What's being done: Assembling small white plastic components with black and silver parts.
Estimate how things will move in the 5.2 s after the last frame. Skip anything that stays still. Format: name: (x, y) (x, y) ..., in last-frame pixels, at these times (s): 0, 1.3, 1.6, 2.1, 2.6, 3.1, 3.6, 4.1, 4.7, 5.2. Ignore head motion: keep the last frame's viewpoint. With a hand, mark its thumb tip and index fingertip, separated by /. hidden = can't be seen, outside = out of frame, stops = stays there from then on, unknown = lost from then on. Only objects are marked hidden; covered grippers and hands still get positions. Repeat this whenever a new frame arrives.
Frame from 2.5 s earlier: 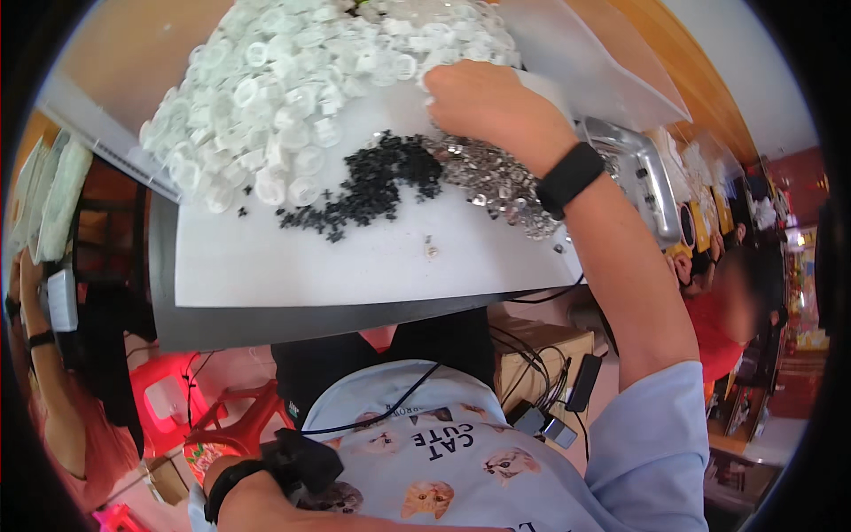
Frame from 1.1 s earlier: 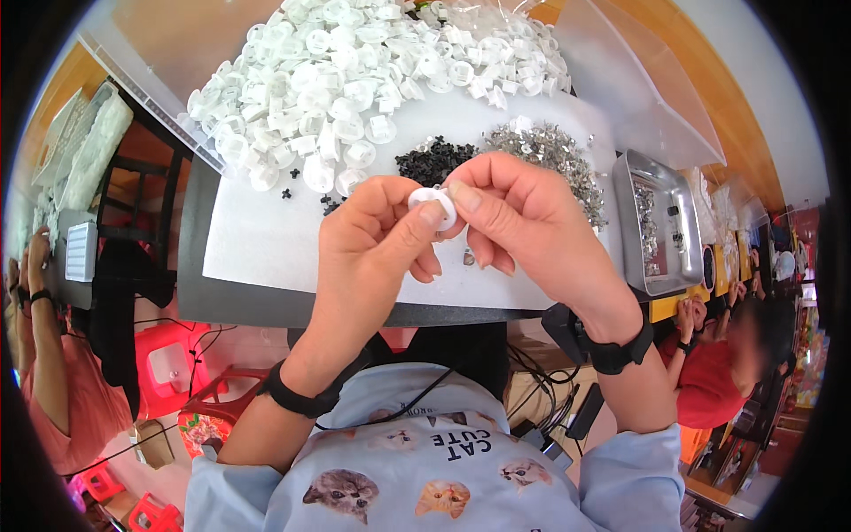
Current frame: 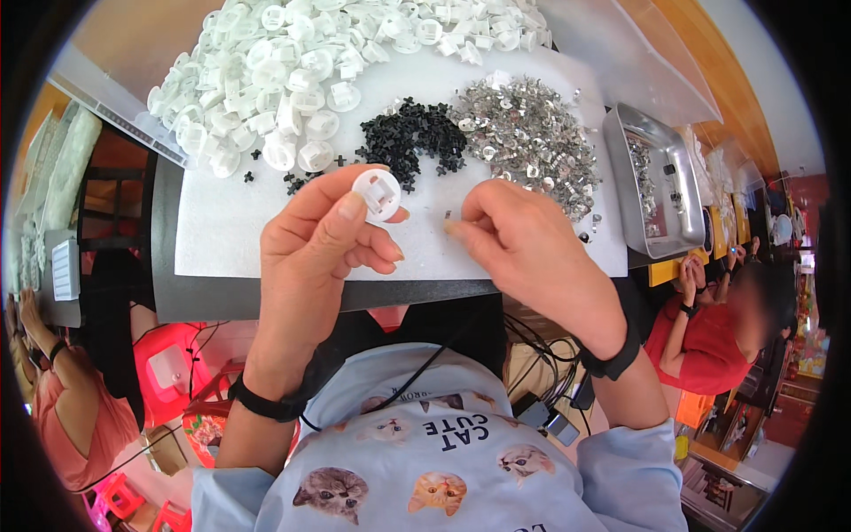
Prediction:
round white plastic housing: (376, 194) (396, 242) (397, 241) (398, 226) (393, 226) (386, 227) (388, 236) (386, 232) (379, 229) (378, 232)
small silver metal clip: (449, 219) (401, 251) (397, 243) (398, 231) (395, 233) (391, 236) (388, 238) (384, 233) (377, 231) (377, 236)
small black cross-shaped part: hidden hidden hidden hidden hidden hidden hidden hidden (410, 210) (375, 212)
left hand: (339, 188)/(373, 170) (376, 209)/(412, 228) (374, 209)/(410, 226) (376, 211)/(407, 211) unknown
right hand: (469, 228)/(482, 222) (427, 249)/(431, 248) (426, 257)/(427, 250) (418, 236)/(419, 233) (410, 244)/(417, 240) (396, 241)/(399, 244) (475, 177)/(462, 162) (456, 167)/(452, 164) (425, 198)/(416, 209) (390, 207)/(382, 211)

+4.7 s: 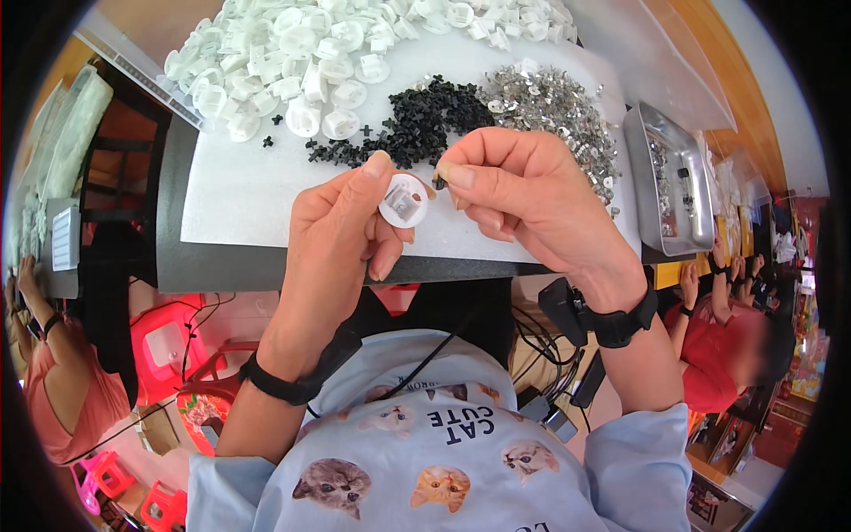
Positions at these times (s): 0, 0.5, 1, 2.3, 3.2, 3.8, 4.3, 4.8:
round white plastic housing: (403, 201) (403, 203) (396, 202) (399, 204) (420, 201) stops
small silver metal clip: (400, 203) (402, 207) (397, 206) (401, 206) (417, 204) (416, 207) (419, 210) hidden
small black cross-shaped part: (439, 182) (402, 181) (386, 188) hidden (414, 196) stops
left hand: (369, 157)/(418, 195) (373, 147)/(407, 211) (372, 143)/(410, 192) (377, 146)/(402, 207) (391, 185)/(424, 177) (399, 206)/(425, 187) (400, 205)/(428, 184) (413, 195)/(429, 183)
right hand: (456, 170)/(444, 182) (419, 176)/(410, 181) (402, 189)/(401, 184) (424, 193)/(416, 186) (432, 192)/(454, 216) (430, 202)/(453, 220) stops

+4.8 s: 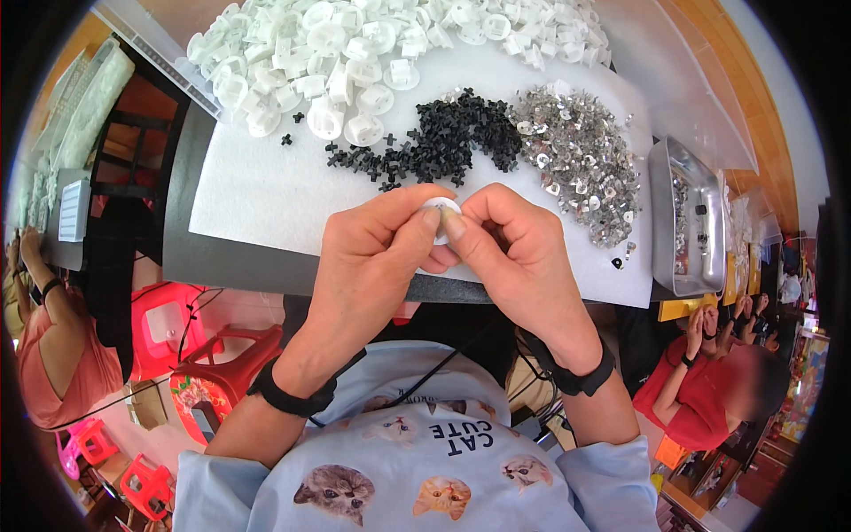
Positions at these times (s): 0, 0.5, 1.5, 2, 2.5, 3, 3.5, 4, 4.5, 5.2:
round white plastic housing: (441, 219) (438, 222) (440, 223) (434, 224) (429, 225) (665, 201) hidden hidden hidden hidden
round white plastic housing: hidden hidden hidden hidden hidden hidden hidden hidden (447, 204) (469, 207)
left hand: (432, 212)/(450, 201) (427, 221)/(450, 201) (432, 219)/(454, 204) (418, 228)/(451, 204) (419, 225)/(445, 211) (437, 240)/(450, 209) (444, 240)/(455, 219) (449, 245)/(463, 222) (410, 178)/(448, 180) (446, 216)/(464, 175)
right hand: (452, 222)/(467, 236) (453, 223)/(464, 237) (451, 228)/(461, 241) (449, 225)/(465, 240) (447, 226)/(460, 240) (682, 207)/(676, 225) (628, 50)/(624, 26) (550, 60)/(553, 60) (497, 238)/(498, 219) (490, 234)/(489, 247)

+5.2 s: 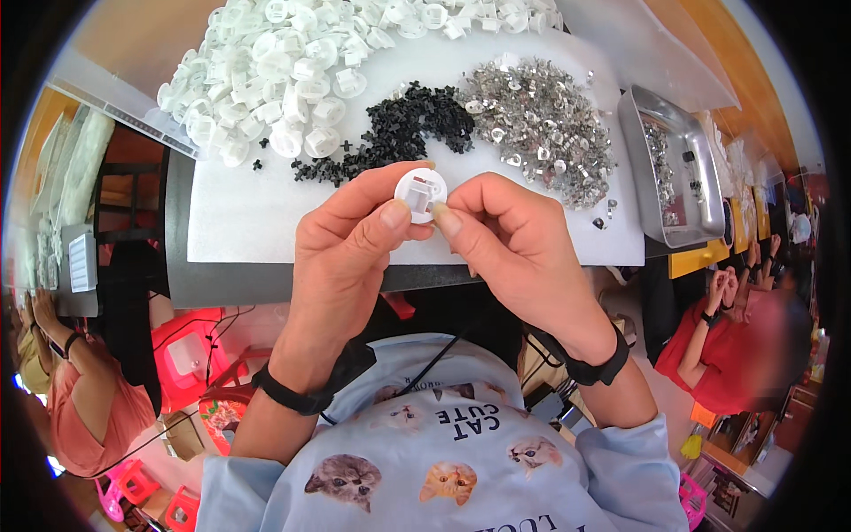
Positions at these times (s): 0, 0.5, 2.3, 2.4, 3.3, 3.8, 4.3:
round white plastic housing: (422, 194) (442, 224) (419, 206) stops
small silver metal clip: hidden hidden (422, 221) (423, 221) (421, 214) (415, 204) (416, 208)
left hand: (396, 207)/(413, 165) (406, 213)/(437, 193) (391, 202)/(419, 182) stops
right hand: (446, 216)/(451, 229) (465, 205)/(479, 216) (448, 215)/(448, 216) (444, 214)/(444, 214) (446, 212)/(435, 201) (473, 232)/(441, 199) (445, 232)/(450, 221)

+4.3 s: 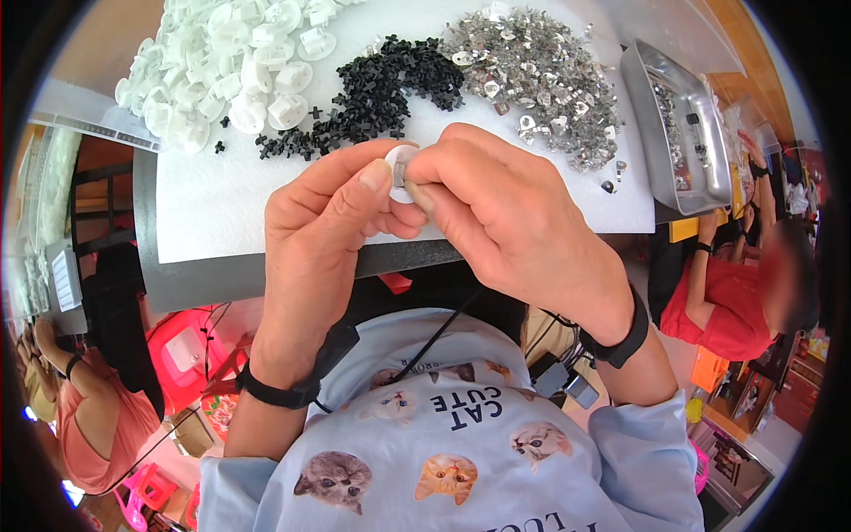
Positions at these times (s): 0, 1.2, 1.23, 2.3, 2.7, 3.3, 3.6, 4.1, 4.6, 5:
round white plastic housing: (403, 174) (402, 175) (402, 175) (406, 180) (405, 176) (411, 191) (417, 195) (374, 195) (358, 190) (361, 187)
small silver metal clip: (402, 177) (402, 183) (403, 184) hidden hidden hidden hidden (376, 197) (358, 193) (361, 189)
left hand: (372, 168)/(403, 146) (389, 203)/(389, 152) (390, 202)/(389, 152) (397, 206)/(390, 159) (398, 201)/(403, 163) (386, 194)/(416, 178) (392, 197)/(421, 181) (330, 193)/(374, 165) (304, 187)/(355, 159) (317, 186)/(362, 155)
right hand: (437, 203)/(442, 190) (429, 194)/(421, 183) (429, 194)/(421, 183) (428, 189)/(429, 192) (426, 200)/(436, 195) (429, 34)/(406, 27) (394, 45)/(366, 48) (436, 134)/(416, 125) (437, 140)/(422, 132) (457, 142)/(441, 134)

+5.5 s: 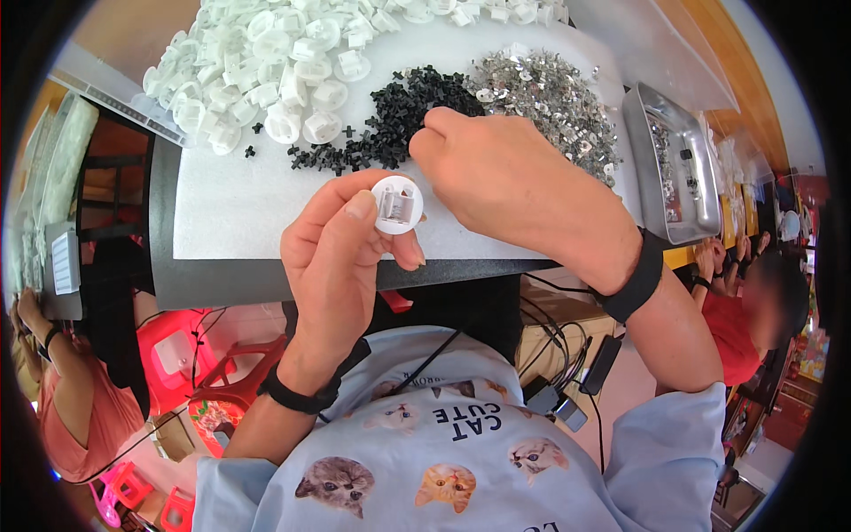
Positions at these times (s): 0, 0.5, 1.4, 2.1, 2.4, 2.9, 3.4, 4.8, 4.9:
round white plastic housing: (396, 205) (398, 204) (402, 198) (406, 198) (406, 196) (409, 206) (408, 212) (430, 208) (430, 209)
small silver metal clip: (395, 206) (398, 207) (401, 201) (406, 199) (405, 198) (408, 209) (407, 214) (429, 212) (429, 213)
small black cross-shaped part: (447, 172) (455, 177) hidden hidden hidden hidden hidden (422, 204) (422, 205)
left hand: (359, 197)/(396, 174) (355, 196)/(399, 176) (351, 180)/(405, 174) (367, 152)/(405, 205) (363, 150)/(408, 192) (366, 159)/(414, 202) (369, 159)/(413, 209) (417, 216)/(439, 184) (415, 215)/(438, 183)
right hand: (450, 169)/(451, 165) (493, 164)/(489, 165) (466, 176)/(469, 171) (421, 176)/(429, 170) (411, 178)/(422, 169) (404, 184)/(413, 178) (403, 196)/(417, 187) (447, 212)/(465, 221) (449, 213)/(465, 222)

